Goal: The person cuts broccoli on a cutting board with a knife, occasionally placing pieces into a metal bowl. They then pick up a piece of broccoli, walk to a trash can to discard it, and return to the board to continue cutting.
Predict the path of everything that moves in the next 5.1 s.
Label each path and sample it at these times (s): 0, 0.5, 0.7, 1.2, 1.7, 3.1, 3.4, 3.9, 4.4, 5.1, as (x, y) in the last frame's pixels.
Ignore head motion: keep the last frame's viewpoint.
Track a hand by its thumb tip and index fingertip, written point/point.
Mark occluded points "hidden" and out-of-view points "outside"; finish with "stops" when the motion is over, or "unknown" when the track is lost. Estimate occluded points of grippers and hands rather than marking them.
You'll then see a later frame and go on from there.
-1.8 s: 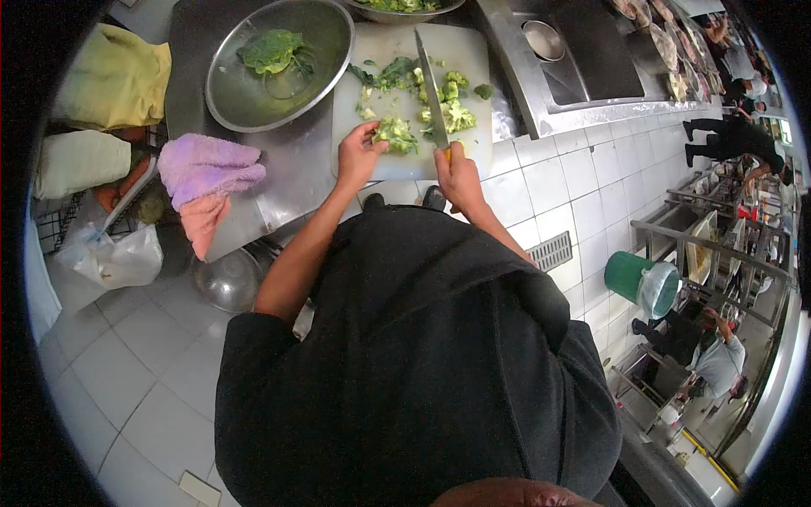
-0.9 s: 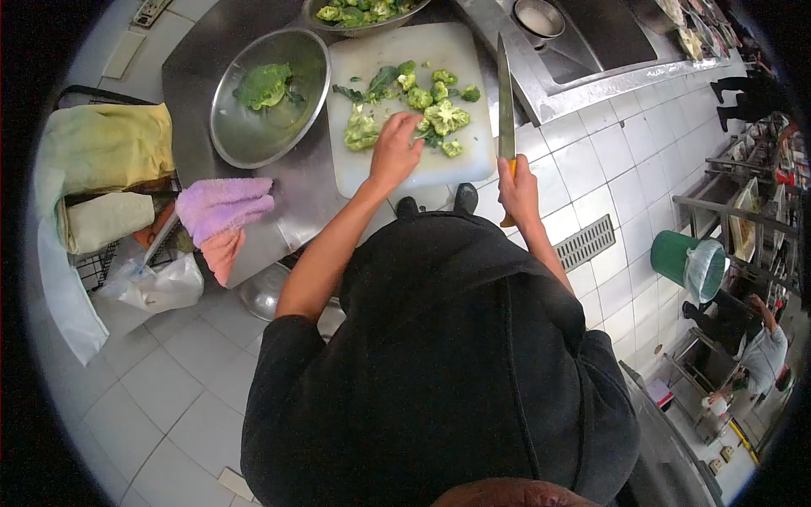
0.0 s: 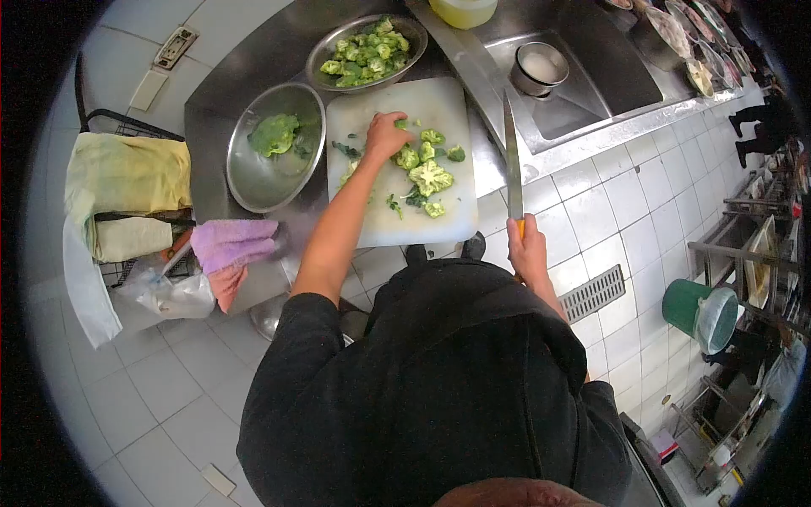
knife with orange handle: (513, 181) (516, 176) (518, 177) (520, 181) (513, 182) (447, 213) (435, 214) (415, 225) (424, 233) (496, 233)
handful of broccoli florets: (400, 124) (373, 79) (349, 43) hidden hidden hidden hidden hidden hidden hidden
round green broccoli floret: (407, 157) (407, 157) (407, 157) hidden hidden (388, 157) (390, 156) (390, 161) (344, 73) hidden
left hand: (408, 139)/(403, 116) (391, 90)/(376, 70) (362, 48)/(339, 29) (445, 161)/(455, 148) (421, 141)/(431, 124) (378, 163)/(384, 145) (380, 162)/(385, 150) (377, 163)/(384, 158) (346, 83)/(339, 68) (432, 200)/(447, 179)
right hand: (509, 221)/(517, 225) (516, 218)/(523, 221) (518, 221)/(524, 223) (519, 225)/(525, 228) (513, 225)/(521, 229) (470, 242)/(482, 241) (452, 244)/(465, 243) (423, 248)/(440, 253) (431, 259)/(447, 267) (497, 256)/(501, 271)

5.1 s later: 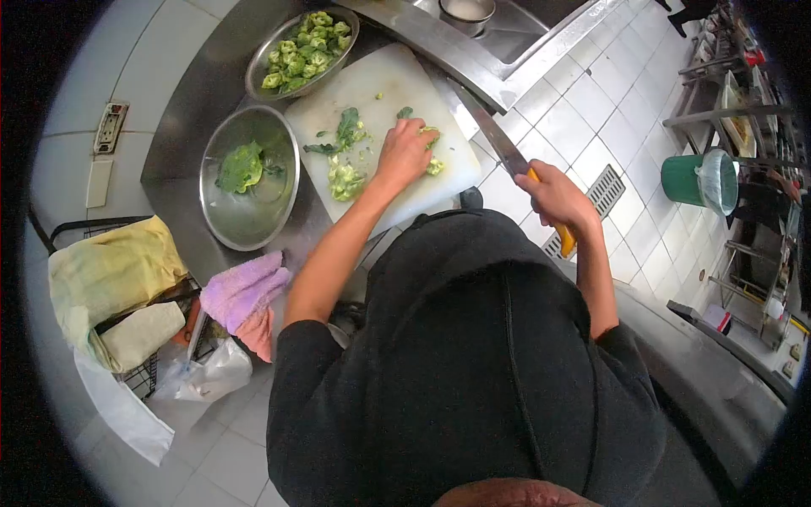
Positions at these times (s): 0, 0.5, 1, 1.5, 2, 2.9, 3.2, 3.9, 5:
knife with orange handle: (509, 156) (499, 155) (461, 167) (442, 168) (415, 156) (444, 141) (467, 163) (463, 170) (506, 156)
large broccoli floret: (428, 136) (412, 133) (388, 128) (389, 139) (378, 139) (348, 134) stops
small pale broccoli floret: (433, 166) (433, 166) (433, 166) (433, 166) (433, 166) (433, 166) (433, 166) (433, 166) (391, 113)
left hand: (428, 157)/(434, 131) (415, 148)/(400, 119) (395, 136)/(375, 118) (395, 144)/(382, 129) (382, 145)/(370, 131) (349, 139)/(340, 121) (392, 155)/(390, 134) (399, 147)/(391, 136) (388, 123)/(386, 110)
right hand: (521, 176)/(529, 190) (512, 178)/(524, 189) (486, 195)/(494, 192) (463, 196)/(471, 191) (433, 181)/(433, 177) (460, 164)/(467, 158) (492, 192)/(498, 189) (489, 194)/(496, 186) (528, 178)/(539, 186)

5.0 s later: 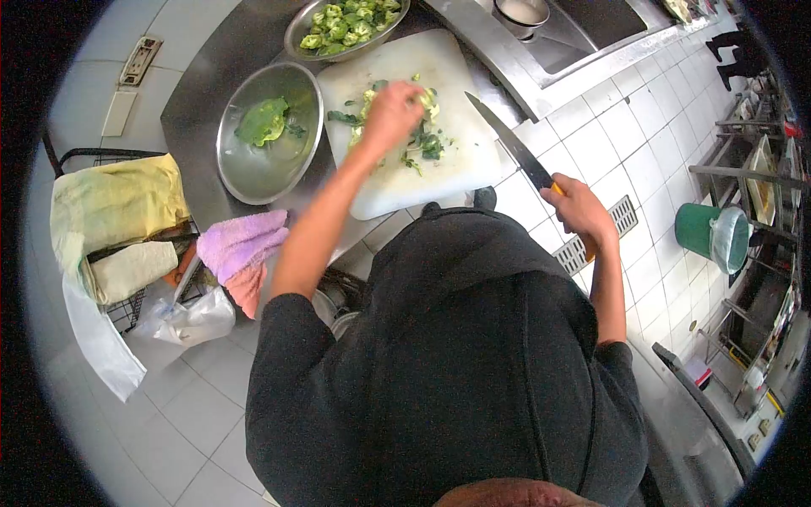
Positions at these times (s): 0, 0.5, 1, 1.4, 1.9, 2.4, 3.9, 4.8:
knife with orange handle: (530, 164) (508, 168) (479, 158) (484, 163) (483, 165) (474, 160) (523, 171) (511, 165)
large broccoli floret: (369, 101) (379, 103) (402, 98) (412, 100) (425, 104) (428, 106) (428, 89) (349, 54)
left hand: (419, 106)/(420, 93) (378, 111)/(363, 110) (390, 117)/(382, 101) (407, 114)/(401, 97) (415, 116)/(414, 99) (418, 118)/(421, 106) (425, 98)/(424, 77) (338, 55)/(342, 46)
right hand: (546, 190)/(555, 201) (526, 198)/(537, 205) (499, 184)/(510, 183) (504, 190)/(515, 189) (505, 198)/(516, 197) (500, 193)/(505, 192) (542, 198)/(549, 200) (532, 196)/(544, 201)

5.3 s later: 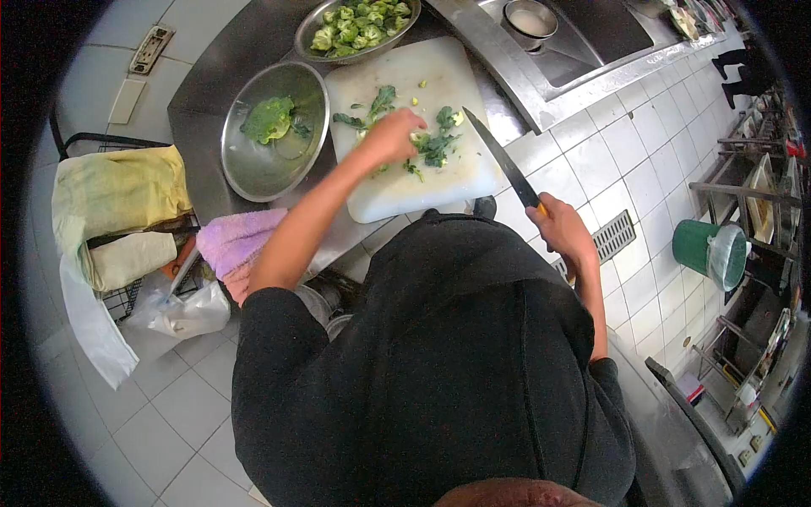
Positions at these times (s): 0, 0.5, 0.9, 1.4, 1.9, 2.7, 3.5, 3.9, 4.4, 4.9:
knife with orange handle: (516, 177) (513, 171) (491, 181) (495, 171) (663, 181) (630, 299) (644, 266) (629, 209) (569, 100) (479, 79)
pale ragged broccoli chunk: (378, 167) (378, 167) (378, 167) (367, 154) (476, 118) (732, 196) (747, 279) hidden hidden hidden
cut broccoli floret half: (418, 138) (381, 67) hidden hidden hidden hidden hidden hidden hidden hidden
left hand: (410, 147)/(421, 126) (378, 78)/(378, 61) (372, 130)/(356, 111) (365, 174)/(356, 160) (443, 127)/(434, 112) (725, 187)/(722, 186) (739, 286)/(731, 285) (649, 259)/(638, 262) (541, 210)/(520, 221) (294, 147)/(274, 163)
right hand: (531, 211)/(541, 216) (529, 203)/(539, 213) (515, 213)/(527, 218) (509, 196)/(516, 198) (651, 190)/(645, 195) (627, 294)/(623, 292) (649, 254)/(645, 247) (640, 204)/(639, 195) (594, 105)/(597, 100) (511, 93)/(521, 98)

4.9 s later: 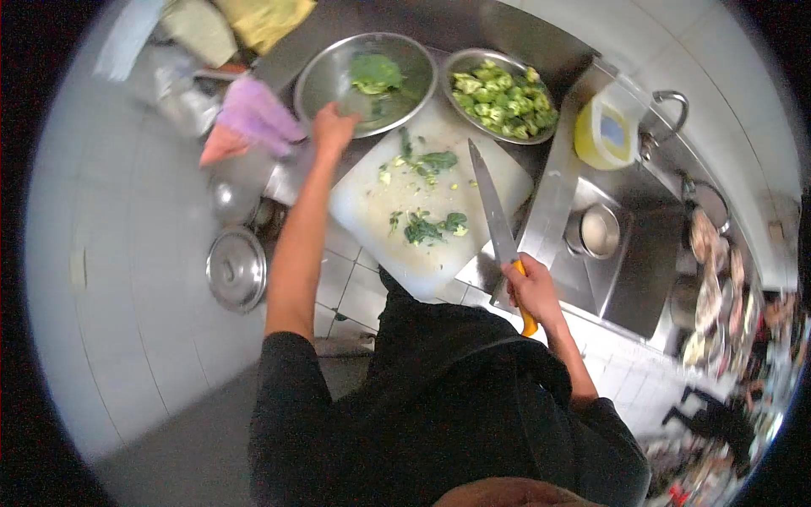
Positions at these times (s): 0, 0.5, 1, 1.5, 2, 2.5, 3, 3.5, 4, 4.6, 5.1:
knife with orange handle: (501, 232) (480, 254) (475, 294) (490, 262) (469, 219) (443, 175) (442, 175) (449, 197) (433, 174) (425, 175) (421, 166)
leafy broccoli head: (375, 74) (380, 72) (380, 67) (405, 145) (435, 197) (421, 184) (421, 180) (415, 183) (409, 178) (404, 176) (402, 170)
left hand: (357, 115)/(337, 105) (378, 91)/(372, 87) (370, 68)/(366, 69) (384, 137)/(387, 122) (419, 204)/(422, 186) (411, 201)/(415, 185) (409, 194)/(415, 178) (402, 189)/(406, 170) (396, 190)/(397, 167) (394, 204)/(402, 186) (393, 203)/(402, 187)
right hand: (504, 265)/(507, 275) (463, 283)/(461, 297) (460, 319)/(459, 332) (476, 302)/(484, 299) (456, 257)/(468, 251) (427, 215)/(435, 219) (426, 215)/(435, 219) (436, 230)/(444, 233) (418, 205)/(429, 208) (411, 204)/(423, 206) (409, 197)/(418, 201)

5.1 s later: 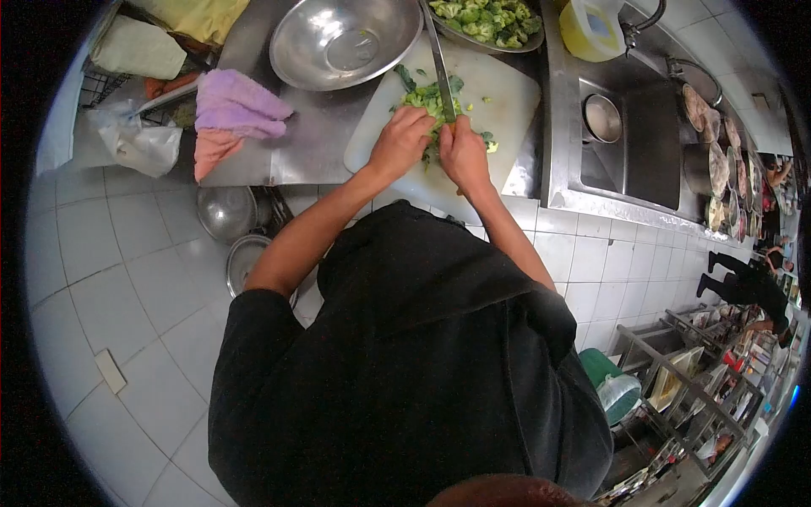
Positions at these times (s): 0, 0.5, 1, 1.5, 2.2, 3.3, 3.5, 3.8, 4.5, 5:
knife with orange handle: (445, 93) (466, 82) (458, 89) (481, 94) (454, 102) (468, 106) (465, 106) (458, 105) (484, 101) (470, 126)
leafy broccoli head: (428, 101) (433, 106) (433, 104) (446, 113) (439, 106) (442, 109) (441, 108) (437, 107) (429, 110) (432, 116)
left hand: (427, 137)/(433, 118) (425, 137)/(433, 122) (428, 138)/(436, 120) (431, 132)/(432, 110) (433, 128)/(434, 107) (435, 118)/(423, 110) (435, 120)/(423, 111) (435, 121)/(424, 112) (417, 115)/(409, 103) (414, 138)/(414, 128)
right hand: (444, 126)/(453, 127) (458, 118)/(466, 120) (457, 125)/(465, 129) (474, 130)/(479, 134) (446, 135)/(454, 138) (457, 138)/(465, 144) (454, 135)/(462, 140) (449, 133)/(456, 138) (470, 132)/(479, 135) (467, 162)/(475, 164)

